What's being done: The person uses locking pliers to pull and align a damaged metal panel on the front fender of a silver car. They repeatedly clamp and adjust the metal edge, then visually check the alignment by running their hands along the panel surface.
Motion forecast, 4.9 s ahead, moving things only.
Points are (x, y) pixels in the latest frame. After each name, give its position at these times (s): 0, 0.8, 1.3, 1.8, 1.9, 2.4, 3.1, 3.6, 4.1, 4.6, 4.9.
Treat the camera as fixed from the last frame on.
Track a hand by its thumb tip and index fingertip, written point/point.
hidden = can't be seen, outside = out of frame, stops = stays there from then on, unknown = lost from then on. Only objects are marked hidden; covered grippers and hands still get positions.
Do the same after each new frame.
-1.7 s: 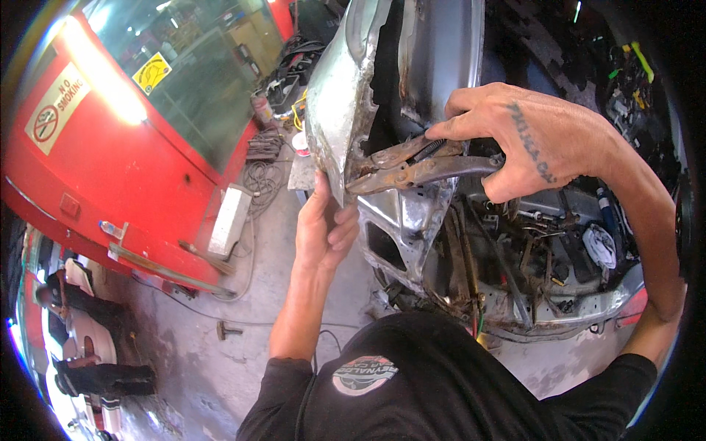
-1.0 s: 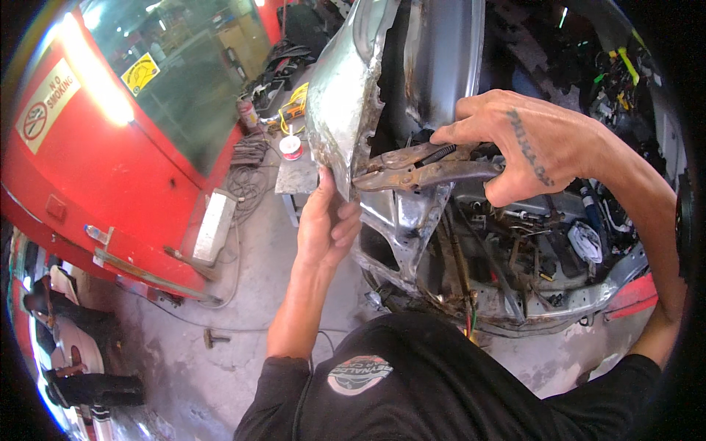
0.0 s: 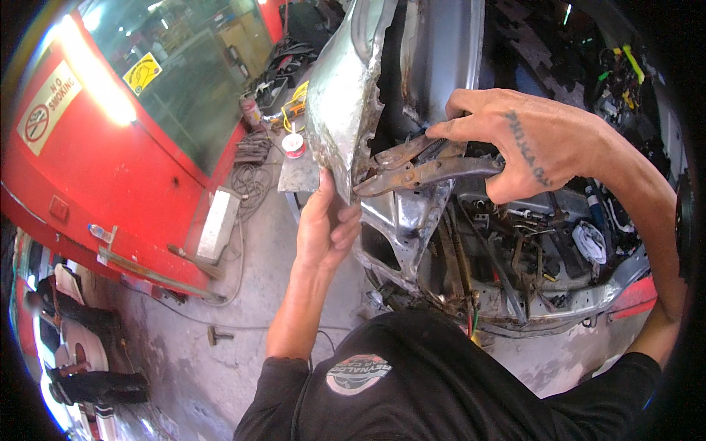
rusty locking pliers: (425, 168) (422, 175) (419, 180) (423, 182) (424, 184) (465, 159) (438, 207) (476, 214) (501, 213) (496, 220) (500, 212)
right hand: (496, 182)/(453, 131) (498, 193)/(457, 138) (493, 187)/(443, 136) (493, 192)/(448, 144) (494, 198)/(451, 148) (549, 196)/(507, 123) (460, 265)/(466, 205) (481, 276)/(502, 215) (495, 259)/(501, 220) (500, 247)/(487, 226) (504, 241)/(492, 227)

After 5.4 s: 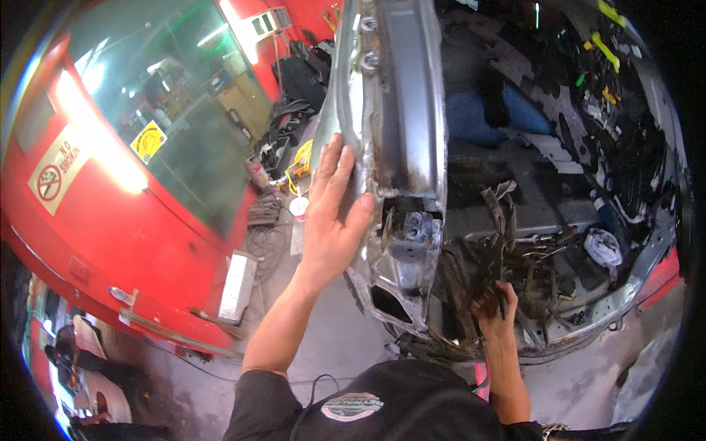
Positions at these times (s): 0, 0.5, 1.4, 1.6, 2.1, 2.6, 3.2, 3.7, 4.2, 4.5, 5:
rusty locking pliers: (491, 270) (474, 288) (493, 282) (488, 278) (480, 278) hidden hidden hidden hidden hidden hidden
left hand: (366, 198)/(346, 148) (370, 204)/(348, 147) (345, 191)/(337, 155) (344, 197)/(334, 162) (363, 225)/(330, 182) (345, 275)/(320, 216) (328, 238)/(323, 198) (332, 247)/(292, 213) (363, 265)/(313, 207) (361, 258)/(324, 202) (355, 244)/(371, 215)
right hand: (502, 284)/(489, 283) (486, 300)/(474, 297) (485, 293)/(495, 280) (482, 299)/(489, 283) (479, 297)/(482, 287) (383, 274)/(381, 243) (380, 270)/(366, 239) (372, 273)/(372, 235) (364, 257)/(367, 246) (358, 256)/(364, 244) (367, 245)/(376, 234)

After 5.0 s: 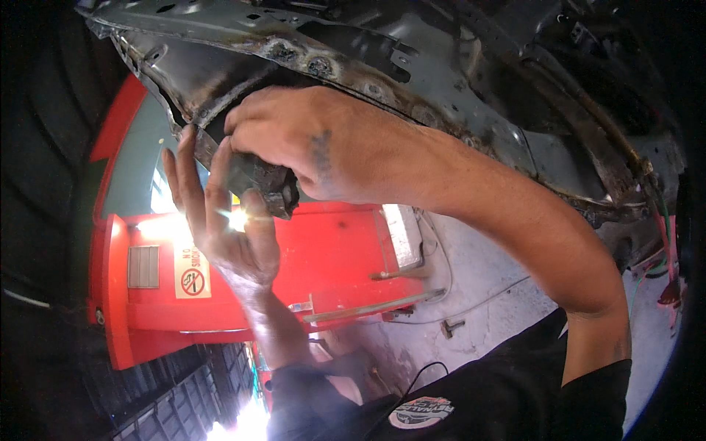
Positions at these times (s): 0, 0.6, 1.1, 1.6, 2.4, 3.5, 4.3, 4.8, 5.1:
left hand: (247, 186)/(231, 144) (237, 192)/(227, 149) (234, 198)/(220, 153) (231, 189)/(224, 152) (309, 161)/(315, 125) (361, 103)/(323, 102) (255, 120)/(252, 96) (262, 127)/(255, 104) (272, 122)/(256, 104)
right hand: (279, 166)/(254, 155) (254, 174)/(259, 162) (259, 174)/(272, 164) (266, 170)/(272, 158) (279, 118)/(270, 82) (275, 107)/(299, 33) (254, 184)/(252, 105) (154, 90)/(150, 37) (118, 52)/(117, 28)

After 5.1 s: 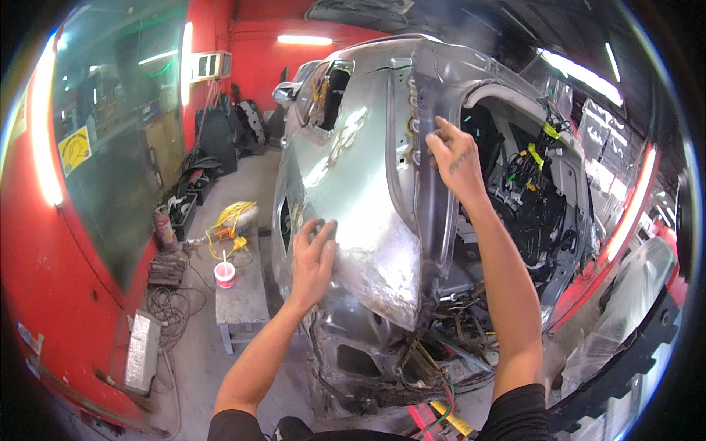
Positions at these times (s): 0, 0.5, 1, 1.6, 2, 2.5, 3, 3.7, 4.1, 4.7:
left hand: (333, 247)/(333, 224) (335, 218)/(339, 190) (354, 134)/(346, 113) (359, 128)/(353, 111) (328, 226)/(335, 196) (322, 216)/(330, 189) (366, 100)/(371, 103) (359, 94)/(365, 91) (357, 91)/(360, 88) (361, 93)/(362, 94)
right hand: (432, 137)/(437, 123) (430, 105)/(446, 114) (426, 103)/(449, 114) (428, 104)/(452, 117) (434, 107)/(457, 121) (440, 106)/(463, 123) (439, 105)/(460, 120) (438, 105)/(465, 120) (436, 105)/(459, 120) (440, 104)/(459, 123)

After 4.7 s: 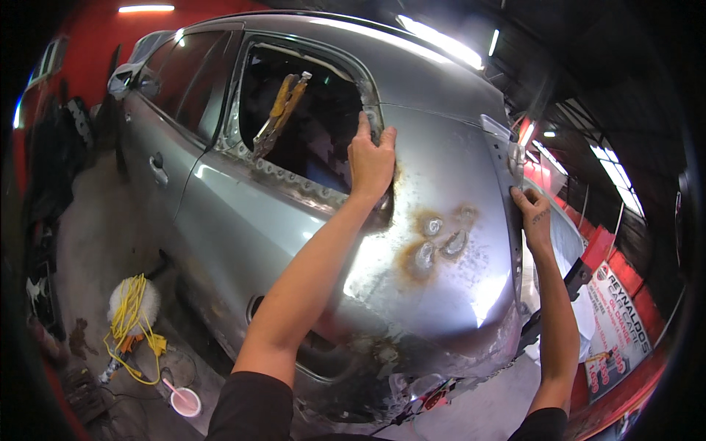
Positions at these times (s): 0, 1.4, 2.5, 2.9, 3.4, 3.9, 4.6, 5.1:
left hand: (395, 129)/(366, 117) (368, 124)/(371, 129) (380, 127)/(381, 131) (382, 124)/(375, 110) (390, 129)/(377, 117) (388, 180)/(369, 148) (235, 299)/(210, 290) (256, 327)/(224, 302)
right hand: (514, 189)/(516, 204) (509, 192)/(517, 199) (517, 202)/(516, 208) (517, 195)/(516, 204) (520, 194)/(520, 198) (516, 186)/(517, 173) (515, 173)/(516, 180) (534, 184)/(532, 196)

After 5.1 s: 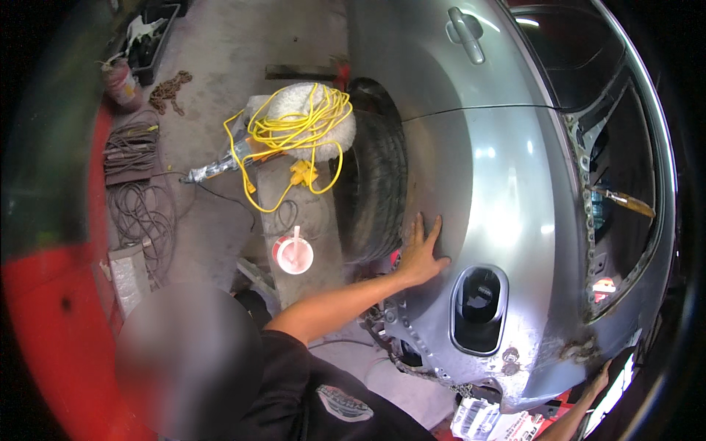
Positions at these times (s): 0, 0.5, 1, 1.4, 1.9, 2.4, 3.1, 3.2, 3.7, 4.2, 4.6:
left hand: (447, 262)/(437, 215) (444, 269)/(434, 224) (434, 260)/(422, 214) (491, 292)/(505, 266) (601, 308)/(616, 280) (601, 303)/(613, 270) (618, 261)/(612, 254) (619, 266)/(613, 263) (629, 200)/(621, 195) (630, 178)/(618, 165) (646, 224)/(632, 201)
right hand: (610, 358)/(602, 357) (607, 367)/(598, 368) (598, 360)/(590, 367) (608, 351)/(601, 354) (592, 366)/(592, 359) (594, 364)/(591, 359) (593, 369)/(589, 364) (593, 374)/(587, 372) (551, 411)/(552, 405) (483, 351)/(484, 350) (460, 325)/(463, 321)

